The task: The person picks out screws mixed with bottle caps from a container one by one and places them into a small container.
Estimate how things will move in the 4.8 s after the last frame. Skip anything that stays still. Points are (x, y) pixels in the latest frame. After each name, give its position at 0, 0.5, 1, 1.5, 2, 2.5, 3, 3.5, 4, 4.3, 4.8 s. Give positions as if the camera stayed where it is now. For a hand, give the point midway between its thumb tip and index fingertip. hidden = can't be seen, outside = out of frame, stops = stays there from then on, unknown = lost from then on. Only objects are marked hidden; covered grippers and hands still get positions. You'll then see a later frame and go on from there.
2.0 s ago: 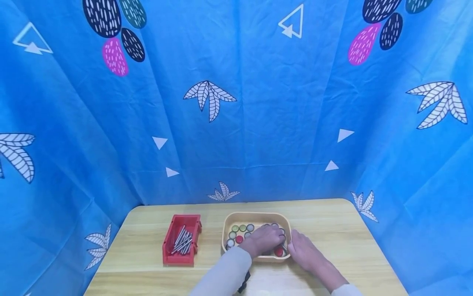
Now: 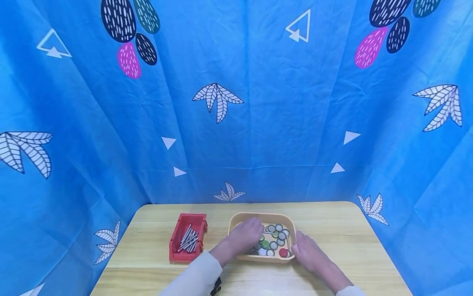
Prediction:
long silver screw: hidden (259, 231) (249, 227) (236, 227) (219, 229) (199, 231) (191, 237) hidden hidden hidden hidden
left hand: (255, 231) (250, 235) (240, 229) (227, 230) (210, 233) (188, 237) (178, 241) (181, 244) (183, 245) (190, 237) (218, 226)

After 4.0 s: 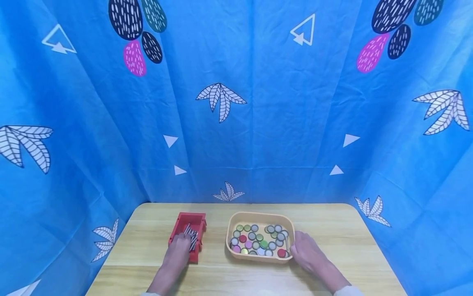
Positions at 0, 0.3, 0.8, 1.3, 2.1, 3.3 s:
left hand: (182, 244) (189, 236) (218, 225) (250, 230) (280, 245) (284, 245)

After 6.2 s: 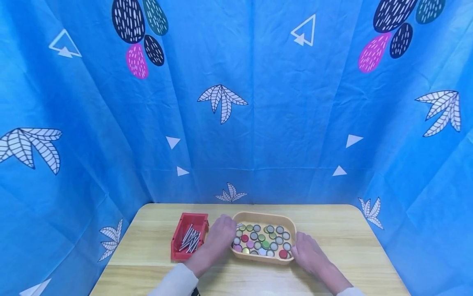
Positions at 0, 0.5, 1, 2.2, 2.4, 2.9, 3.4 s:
long silver screw: (239, 226) (229, 228) (214, 228) hidden hidden hidden hidden
left hand: (228, 228) (217, 229) (204, 231) (185, 239) (187, 242) (189, 245) unknown

